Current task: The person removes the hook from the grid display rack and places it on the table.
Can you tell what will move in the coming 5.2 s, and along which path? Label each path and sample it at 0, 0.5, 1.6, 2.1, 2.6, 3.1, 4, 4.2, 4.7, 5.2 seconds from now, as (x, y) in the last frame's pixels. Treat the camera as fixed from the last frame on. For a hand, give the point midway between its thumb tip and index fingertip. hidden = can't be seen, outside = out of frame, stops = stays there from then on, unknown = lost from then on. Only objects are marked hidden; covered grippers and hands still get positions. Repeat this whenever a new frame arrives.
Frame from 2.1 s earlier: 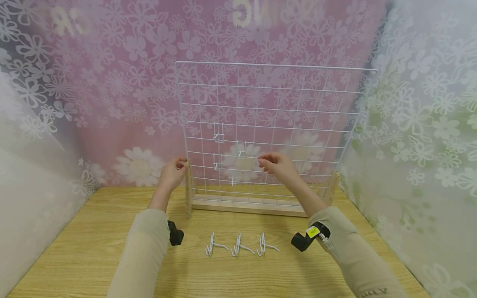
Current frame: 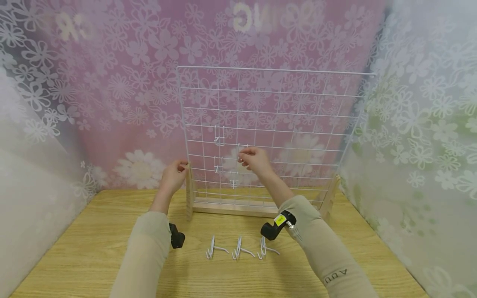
white metal hook: (242, 153) (244, 150) (252, 163) (256, 172) (262, 186) (268, 200) (283, 218) (285, 223) (289, 233) (289, 243)
right hand: (244, 153) (246, 151) (259, 168) (264, 178) (272, 190) (279, 203) (293, 221) (296, 224) (299, 233) (300, 242)

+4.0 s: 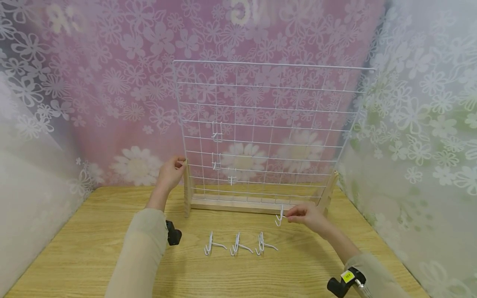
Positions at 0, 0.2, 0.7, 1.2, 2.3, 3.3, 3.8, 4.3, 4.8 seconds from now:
white metal hook: (281, 215) (283, 220) (286, 229) (287, 239) (285, 243) stops
right hand: (291, 217) (294, 220) (298, 229) (298, 238) (294, 242) (294, 228) (284, 214) (269, 204) (255, 189)

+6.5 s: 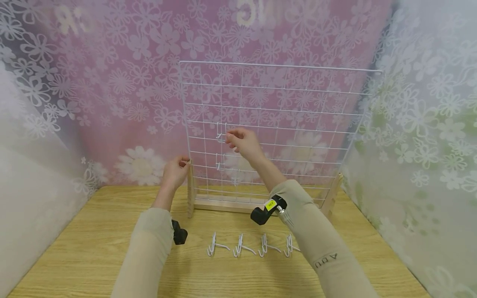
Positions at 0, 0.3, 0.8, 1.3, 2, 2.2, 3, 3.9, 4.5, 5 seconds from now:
white metal hook: (221, 135) (222, 135) (221, 134) (226, 131) (231, 139) (231, 143) (231, 170) (232, 211) (227, 233) (223, 249)
right hand: (232, 134) (225, 132) (222, 134) (228, 132) (234, 142) (237, 147) (241, 175) (242, 215) (238, 238) (234, 252)

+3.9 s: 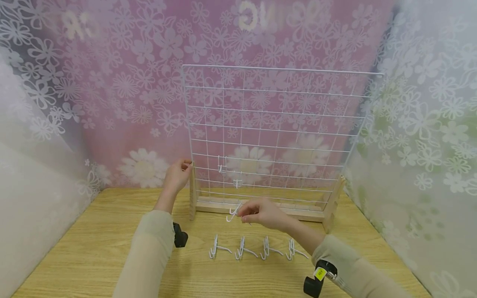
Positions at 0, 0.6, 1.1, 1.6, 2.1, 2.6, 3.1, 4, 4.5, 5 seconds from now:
white metal hook: (234, 214) (229, 235) (225, 251) (218, 264) (216, 272) stops
right hand: (244, 218) (240, 240) (236, 254) (230, 265) (228, 273) (226, 272) (226, 272) (230, 250) (235, 223) (237, 202)

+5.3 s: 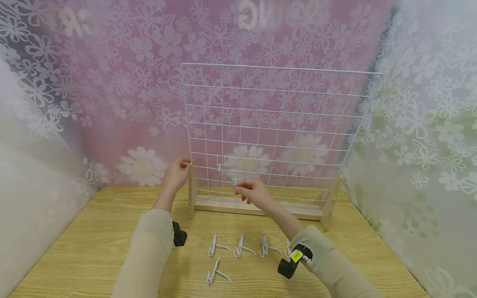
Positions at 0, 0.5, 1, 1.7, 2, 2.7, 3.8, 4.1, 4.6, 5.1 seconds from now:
white metal hook: (236, 180) (236, 180) (236, 180) (237, 181) (237, 180) (238, 178) (244, 191) (247, 195) (251, 204) (251, 216)
right hand: (239, 188) (243, 176) (241, 179) (239, 181) (239, 180) (241, 179) (250, 197) (254, 201) (260, 210) (261, 222)

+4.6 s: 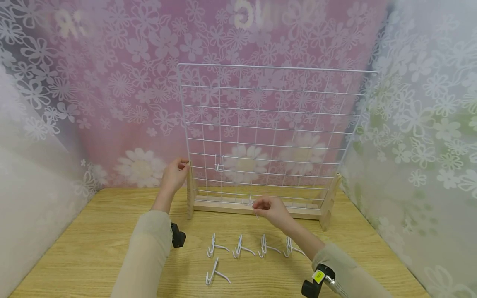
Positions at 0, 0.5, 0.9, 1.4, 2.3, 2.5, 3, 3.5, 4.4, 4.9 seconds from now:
white metal hook: (249, 204) (249, 216) (250, 228) (247, 243) (241, 267) stops
right hand: (258, 209) (259, 222) (260, 235) (259, 248) (252, 269) (252, 269) (253, 270) (252, 271) (251, 258) (250, 242)

